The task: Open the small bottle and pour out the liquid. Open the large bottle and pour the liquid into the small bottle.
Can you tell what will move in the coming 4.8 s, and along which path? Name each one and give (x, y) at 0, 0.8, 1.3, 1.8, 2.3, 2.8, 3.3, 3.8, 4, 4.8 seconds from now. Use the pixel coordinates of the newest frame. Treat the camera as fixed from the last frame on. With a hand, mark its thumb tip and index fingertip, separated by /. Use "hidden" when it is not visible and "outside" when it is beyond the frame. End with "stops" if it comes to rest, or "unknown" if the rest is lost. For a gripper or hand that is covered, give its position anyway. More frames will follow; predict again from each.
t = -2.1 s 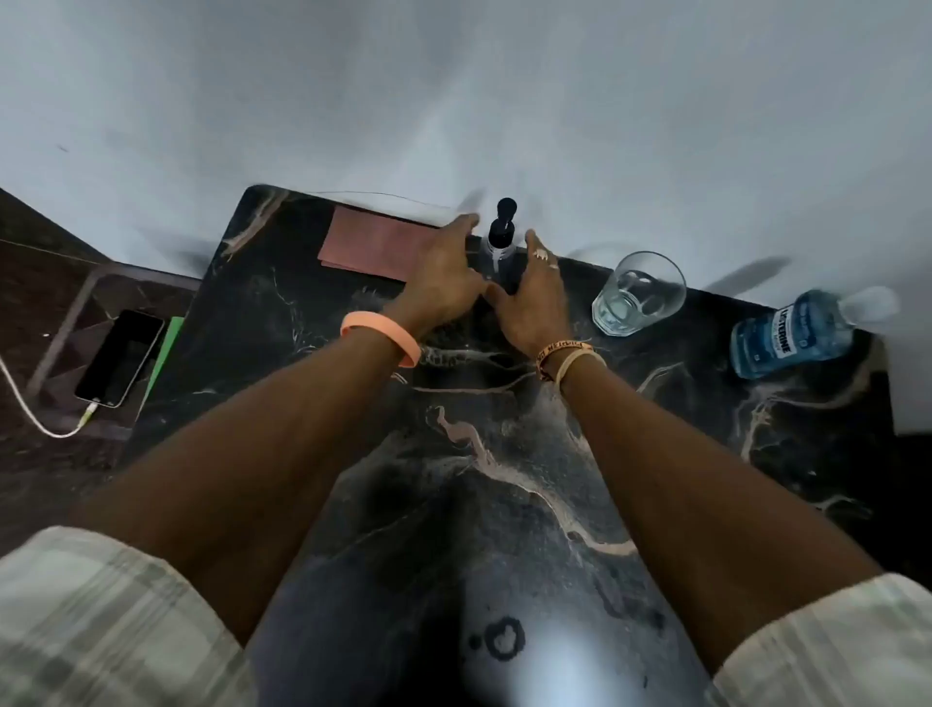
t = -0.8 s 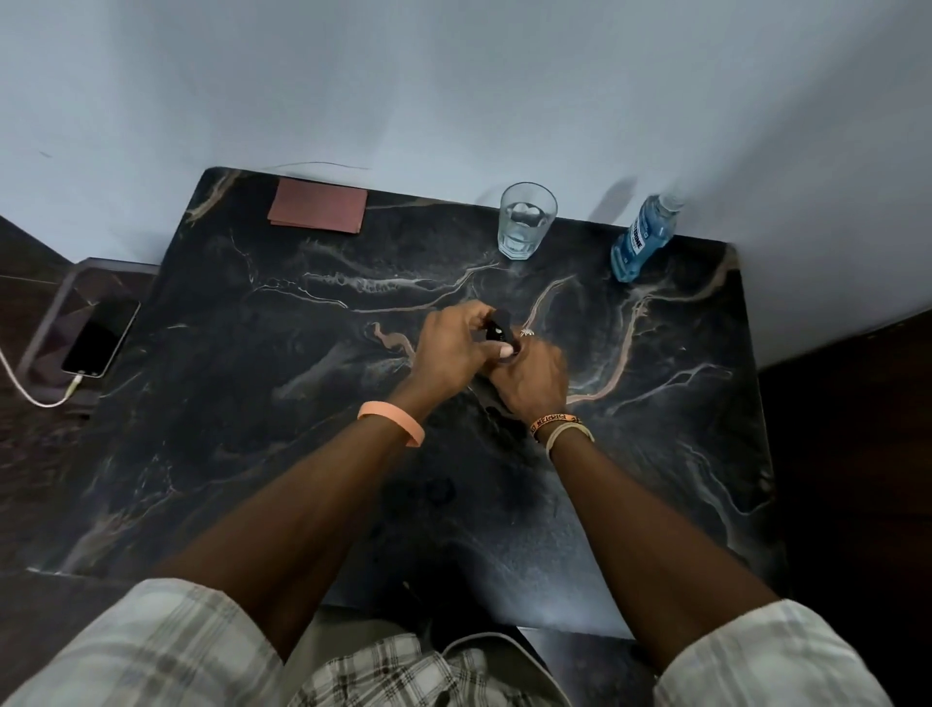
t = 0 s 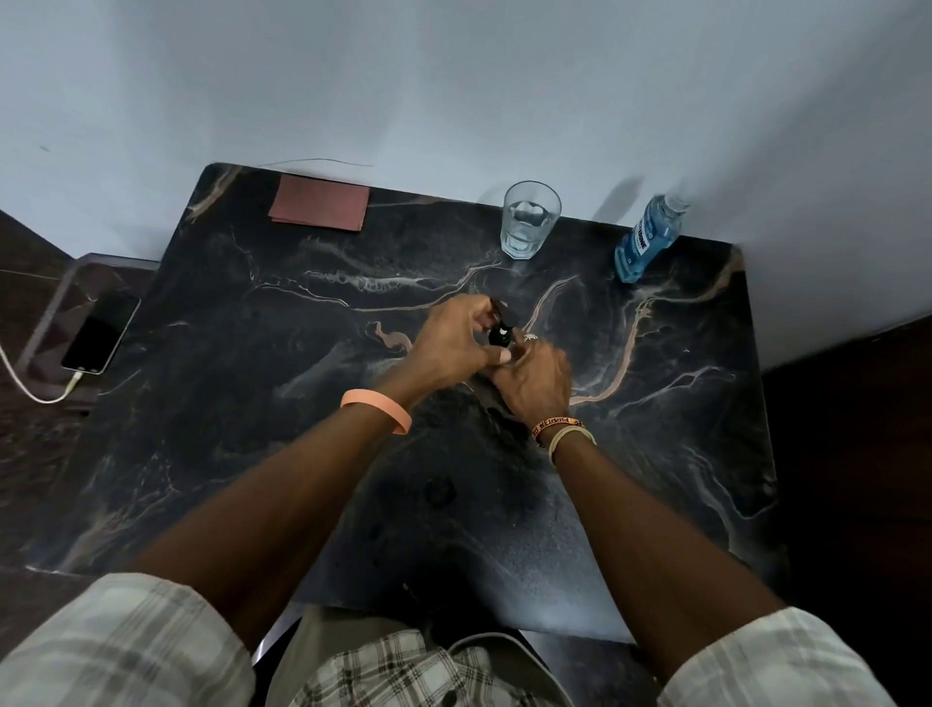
black pump top with white tube: (499, 334) (500, 332) (499, 318) (474, 285) (353, 322) (344, 369) stops
large blue mouthwash bottle: (651, 238) (651, 238) (651, 238) (651, 238) (651, 238) (651, 238) (651, 238) (651, 238) (651, 238) (674, 313)
translucent white bottle cap: (679, 200) (679, 200) (679, 200) (679, 200) (679, 200) (679, 200) (679, 200) (679, 200) (679, 200) (713, 284)
left hand: (507, 357)/(502, 313) (515, 355)/(517, 302) (520, 344)/(502, 323) (490, 313)/(482, 273) (359, 330)/(337, 315) (352, 378)/(335, 362) (355, 361)/(317, 333) (535, 205)/(527, 163) (602, 227)/(606, 196) (651, 295)/(663, 273)
right hand: (484, 350)/(503, 360) (481, 350)/(499, 352) (479, 350)/(502, 365) (474, 359)/(501, 325) (376, 369)/(387, 349) (349, 371)/(345, 362) (354, 338)/(354, 329) (637, 200)/(689, 188) (648, 231)/(713, 221) (665, 304)/(693, 293)

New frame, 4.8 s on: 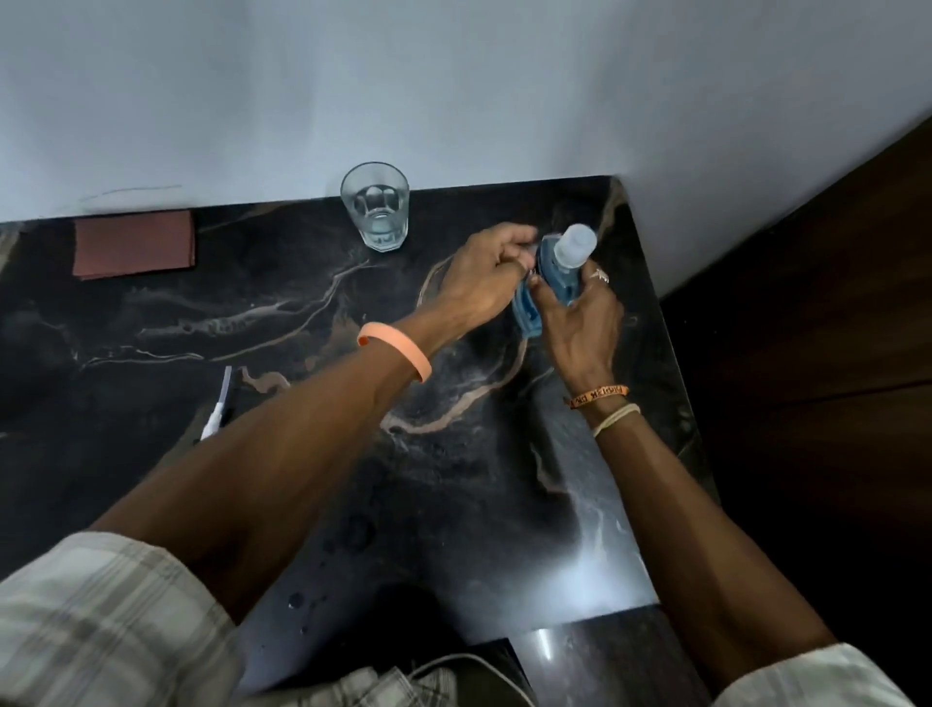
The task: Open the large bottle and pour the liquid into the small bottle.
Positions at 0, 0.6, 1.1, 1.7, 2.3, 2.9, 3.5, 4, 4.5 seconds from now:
small clear bottle: (362, 377) (362, 377) (362, 377) (362, 377) (362, 377) (362, 377) (362, 377) (362, 377) (358, 347)
large blue mouthwash bottle: (550, 280) (556, 353) (567, 361) (565, 363) (563, 366) (546, 353) stops
translucent white bottle cap: (577, 243) (572, 329) (575, 336) (574, 332) (573, 330) (388, 404) (330, 486) (323, 497) (323, 497)
left hand: (520, 268)/(529, 239) (546, 343)/(551, 289) (563, 359)/(586, 306) (571, 355)/(593, 307) (589, 350)/(582, 303) (425, 413)/(394, 377) (361, 484)/(347, 470) (356, 431)/(322, 376) (381, 369)/(370, 336)
right hand: (534, 277)/(563, 256) (534, 355)/(555, 331) (544, 360)/(557, 332) (541, 360)/(554, 338) (539, 358)/(552, 350) (529, 388)/(603, 343) (361, 488)/(342, 459) (416, 432)/(415, 392) (366, 362)/(370, 321)

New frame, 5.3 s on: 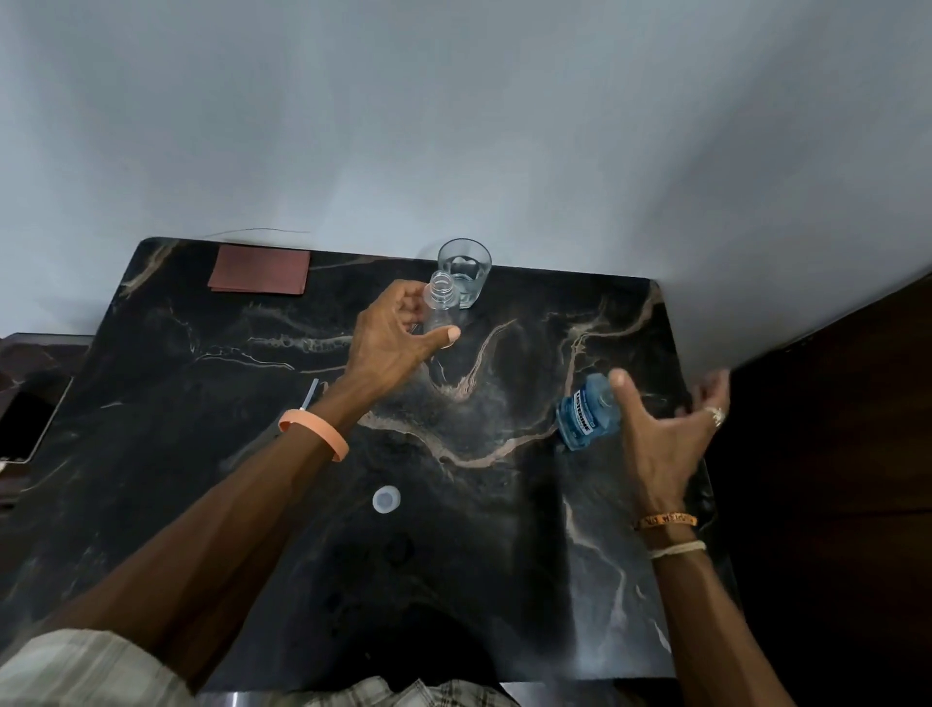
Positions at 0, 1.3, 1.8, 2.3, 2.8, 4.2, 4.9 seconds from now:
small clear bottle: (441, 302) (458, 174) (475, 140) (478, 138) (479, 143) (492, 163) (496, 158)
large blue mouthwash bottle: (590, 411) (588, 134) (603, 102) (610, 93) (614, 94) (628, 104) (637, 102)
left hand: (460, 331)/(431, 293) (486, 198)/(436, 147) (504, 177)/(450, 118) (501, 177)/(456, 110) (507, 183)/(463, 105) (516, 201)/(473, 126) (520, 198)/(479, 125)
right hand: (618, 373)/(714, 369) (574, 166)/(611, 79) (597, 141)/(626, 42) (610, 125)/(635, 19) (625, 134)/(643, 35) (651, 132)/(656, 31) (658, 133)/(667, 32)

